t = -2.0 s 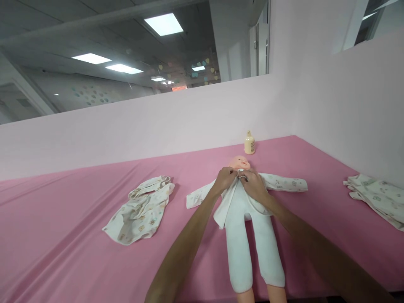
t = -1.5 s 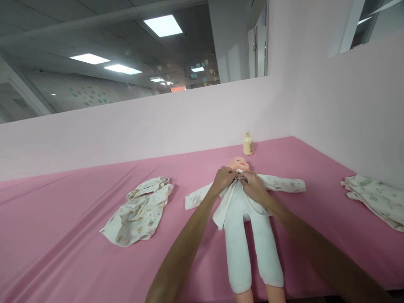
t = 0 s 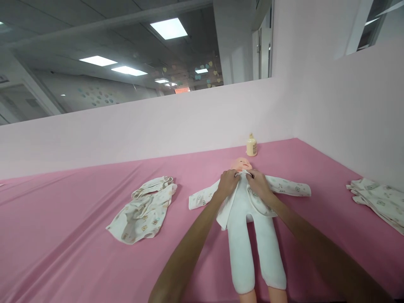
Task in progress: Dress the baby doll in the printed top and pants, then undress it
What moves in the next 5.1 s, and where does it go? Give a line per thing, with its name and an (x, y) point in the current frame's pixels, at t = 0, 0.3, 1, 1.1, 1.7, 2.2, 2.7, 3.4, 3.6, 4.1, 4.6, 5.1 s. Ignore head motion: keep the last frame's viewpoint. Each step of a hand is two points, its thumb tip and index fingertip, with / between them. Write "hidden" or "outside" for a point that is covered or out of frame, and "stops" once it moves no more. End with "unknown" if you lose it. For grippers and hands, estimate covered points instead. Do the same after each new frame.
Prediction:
left hand: (237, 177)/(234, 181) (238, 173)/(240, 177) (238, 176)/(240, 178) (239, 175)/(240, 179) (238, 174)/(235, 180) (237, 175)/(234, 179) (241, 180)/(240, 179) (231, 185)/(234, 188) (234, 186)/(238, 189) (237, 189)/(241, 194) (236, 192)/(242, 195) (240, 184)/(242, 190)
right hand: (248, 175)/(249, 180) (248, 175)/(245, 179) (246, 175)/(241, 177) (246, 175)/(241, 177) (246, 179)/(236, 178) (245, 179)/(236, 176) (248, 179)/(240, 173) (252, 183)/(251, 188) (253, 186)/(252, 192) (248, 184)/(243, 186) (246, 189)/(242, 193) (247, 192)/(240, 187)

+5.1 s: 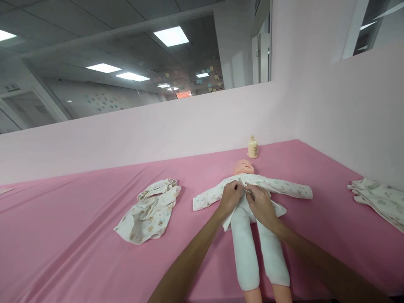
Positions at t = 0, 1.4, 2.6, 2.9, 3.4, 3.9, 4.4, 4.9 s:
left hand: (242, 185)/(245, 191) (236, 194)/(236, 201) (242, 204)/(247, 208) (242, 204)/(247, 209) (244, 198)/(247, 205) (244, 196)/(244, 203) (245, 198)/(246, 199) (238, 226)/(241, 218)
right hand: (249, 192)/(243, 188) (260, 193)/(256, 196) (253, 200)/(247, 201) (252, 202)/(247, 205) (253, 211)/(244, 192) (253, 210)/(243, 194) (254, 210)/(246, 194) (274, 205)/(273, 211)

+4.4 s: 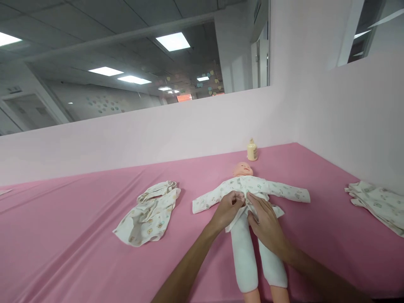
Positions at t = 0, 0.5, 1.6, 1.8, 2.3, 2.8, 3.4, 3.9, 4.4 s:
white printed baby top: (245, 185) (256, 190) (270, 174) (268, 174) (270, 178) (277, 178) (184, 247) stops
white printed baby pants: (380, 204) (380, 204) (380, 204) (380, 204) (380, 204) (380, 204) (385, 194) (361, 245) (348, 248)
left hand: (244, 200)/(245, 201) (237, 229)/(240, 220) (227, 205)/(226, 208) (229, 206)/(226, 210) (225, 211)/(227, 214) (224, 197)/(223, 202) (227, 189)/(220, 199) (303, 215)/(293, 200) (262, 189)/(256, 187)
right hand: (253, 213)/(245, 196) (272, 208)/(271, 214) (266, 188)/(264, 184) (270, 200)/(268, 198) (272, 207)/(275, 210) (275, 200)/(275, 205) (384, 199)/(379, 201) (321, 217)/(323, 227) (363, 204)/(376, 223)

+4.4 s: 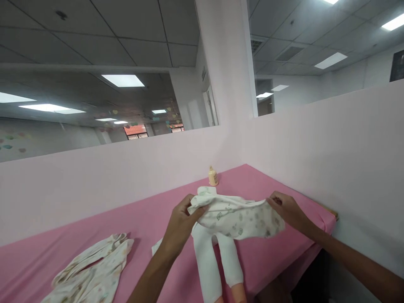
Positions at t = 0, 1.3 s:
white printed baby pants: (237, 217) (228, 249)
left hand: (208, 205)/(207, 206) (181, 227)/(178, 246)
right hand: (265, 199)/(273, 208) (259, 206)/(270, 213)

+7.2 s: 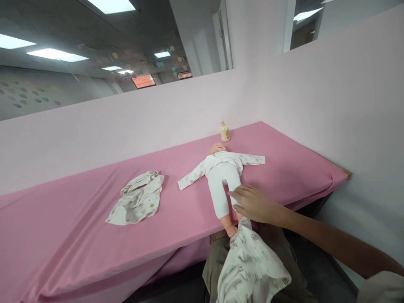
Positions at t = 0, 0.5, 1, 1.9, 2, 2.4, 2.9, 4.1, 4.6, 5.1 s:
white printed baby pants: hidden hidden (244, 274) (235, 248) (236, 248) (226, 243) (223, 231) (226, 211) (233, 236) (244, 218)
right hand: (238, 208)/(228, 202) (235, 228)/(223, 231) (230, 241)/(230, 232) (227, 222)/(226, 223) (228, 238)/(235, 233) (232, 260)/(233, 251) (230, 233)/(229, 231) (230, 207)/(225, 198) (243, 259)/(236, 234) (260, 211)/(266, 219)

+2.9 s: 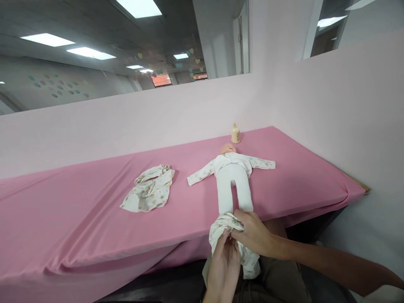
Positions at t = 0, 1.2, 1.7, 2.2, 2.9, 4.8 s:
white printed baby pants: (230, 229) (234, 209) (238, 236) (252, 219) (242, 209) (238, 208)
left hand: (228, 230)/(229, 221) (233, 230)/(219, 207) (248, 213)/(246, 206) (226, 182)/(225, 184) (227, 188)/(225, 180) unknown
right hand: (236, 232)/(236, 229) (238, 206)/(234, 197) (245, 260)/(240, 235) (269, 214)/(274, 222) (246, 191)/(239, 183) (250, 203)/(245, 191)

